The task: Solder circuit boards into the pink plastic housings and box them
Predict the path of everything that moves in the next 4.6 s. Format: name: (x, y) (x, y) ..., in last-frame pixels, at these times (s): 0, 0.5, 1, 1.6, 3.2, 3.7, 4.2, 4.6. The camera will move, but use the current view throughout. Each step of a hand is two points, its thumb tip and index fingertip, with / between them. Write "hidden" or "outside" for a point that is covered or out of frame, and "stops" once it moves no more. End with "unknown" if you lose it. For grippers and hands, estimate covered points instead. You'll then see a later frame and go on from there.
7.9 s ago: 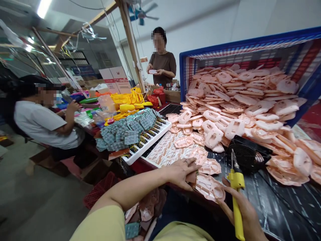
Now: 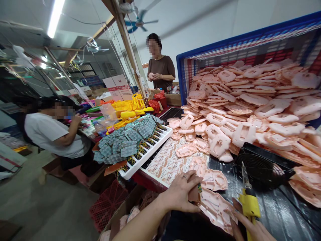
yellow soldering iron: hidden hidden hidden (244, 210) (252, 213) (253, 218) (252, 214) (248, 218)
pink housings with wired circuit boards: (215, 197) (214, 198) (214, 198) (208, 188) outside outside outside hidden
left hand: (200, 219)/(202, 180) (200, 218)/(202, 180) (199, 214)/(201, 175) (199, 190)/(195, 161) outside/(83, 213) outside/(104, 239) unknown

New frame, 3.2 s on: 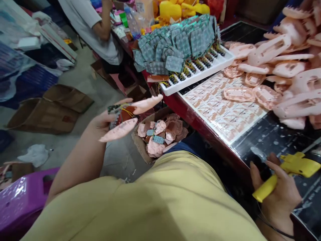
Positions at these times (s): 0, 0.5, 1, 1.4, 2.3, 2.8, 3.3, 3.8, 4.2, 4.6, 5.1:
yellow soldering iron: (291, 171) (283, 172) (287, 170) (290, 172) outside (310, 166) (320, 171) (320, 167) (316, 168) (320, 169) (319, 169)
pink housings with wired circuit boards: (130, 118) (149, 138) (153, 141) hidden hidden hidden hidden hidden hidden hidden hidden
pink plastic housing: (239, 94) (239, 94) (239, 94) (239, 94) (253, 101) (280, 113) (283, 139) stops
pink plastic housing: (268, 98) (268, 98) (268, 98) (268, 98) (268, 98) (268, 98) (268, 98) (268, 98) (268, 98) (268, 98) (239, 116)
pink plastic housing: hidden hidden hidden hidden hidden hidden hidden hidden (278, 94) (262, 100) (252, 97)
pink plastic housing: hidden hidden hidden hidden hidden hidden hidden (309, 86) (307, 66) (259, 79) (259, 79)
left hand: (115, 117)/(128, 104) (144, 133)/(140, 127) unknown
right hand: (250, 163)/(266, 160) (253, 163)/(263, 161) (254, 163)/(264, 158) (259, 166)/(271, 161) (287, 167)/(303, 161) (278, 162)/(295, 155) (286, 163)/(301, 158) (284, 162)/(298, 154) (282, 162)/(289, 156) (282, 161)/(296, 156) (275, 161)/(295, 155)

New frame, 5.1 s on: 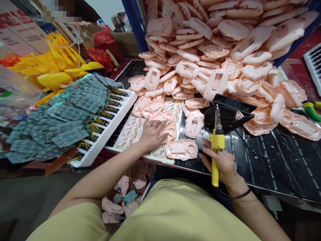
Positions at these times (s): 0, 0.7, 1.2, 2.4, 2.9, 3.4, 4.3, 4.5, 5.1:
yellow soldering iron: (217, 147) (223, 148) (225, 150) (202, 156) (215, 152) (211, 148) (208, 145) (209, 145) (221, 159)
pink plastic housing: (169, 133) (172, 133) (171, 136) (181, 137) (178, 137) stops
pink plastic housing: (162, 118) (161, 120) (161, 120) (176, 121) stops
pale pink plastic housing: (194, 124) (194, 124) (195, 116) (192, 113) stops
brown-backed circuit board with wires: hidden hidden hidden hidden hidden (96, 87) (167, 164) (168, 167) hidden
left hand: (168, 134)/(167, 123) (185, 127)/(182, 116) (189, 118)/(189, 105) (180, 144)/(183, 128) (114, 95)/(114, 96) (107, 87)/(106, 88) (185, 154)/(183, 154) (187, 158)/(187, 157) (180, 155)/(182, 157)
right hand: (202, 156)/(202, 150) (205, 154)/(204, 151) (209, 153)/(208, 150) (194, 168)/(190, 160) (205, 156)/(200, 152) (201, 154)/(197, 151) (190, 158)/(193, 150) (189, 157)/(196, 151) (204, 167)/(201, 167)

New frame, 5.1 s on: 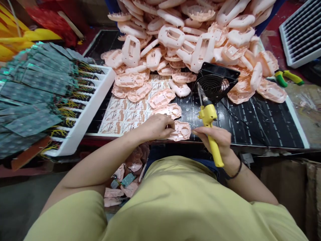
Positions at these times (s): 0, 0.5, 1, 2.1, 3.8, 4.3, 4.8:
yellow soldering iron: (209, 122) (224, 148) (212, 143) (215, 147) (224, 134) (182, 110) (180, 109)
right hand: (194, 133)/(192, 132) (222, 155)/(230, 142) (210, 148)/(214, 147) (213, 152)/(216, 147) (215, 143)/(225, 125) (184, 121)/(176, 117) (180, 120)/(173, 115)

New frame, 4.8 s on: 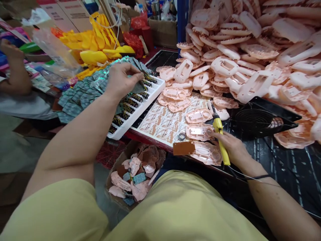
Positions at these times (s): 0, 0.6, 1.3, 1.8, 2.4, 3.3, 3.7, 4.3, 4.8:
yellow soldering iron: (219, 131) (249, 137) (265, 145) (251, 160) (251, 160) (262, 165) (253, 166) (258, 166) (259, 158)
green circuit board with wires: hidden (187, 135) (186, 135) hidden hidden hidden (186, 121) stops
right hand: (215, 142)/(209, 135) (228, 145)/(231, 138) (243, 156)/(252, 140) (247, 163)/(253, 161) (247, 166)/(255, 166) (254, 169)/(263, 168) (248, 171)/(256, 167) (249, 172)/(258, 172) (246, 165)/(266, 151)

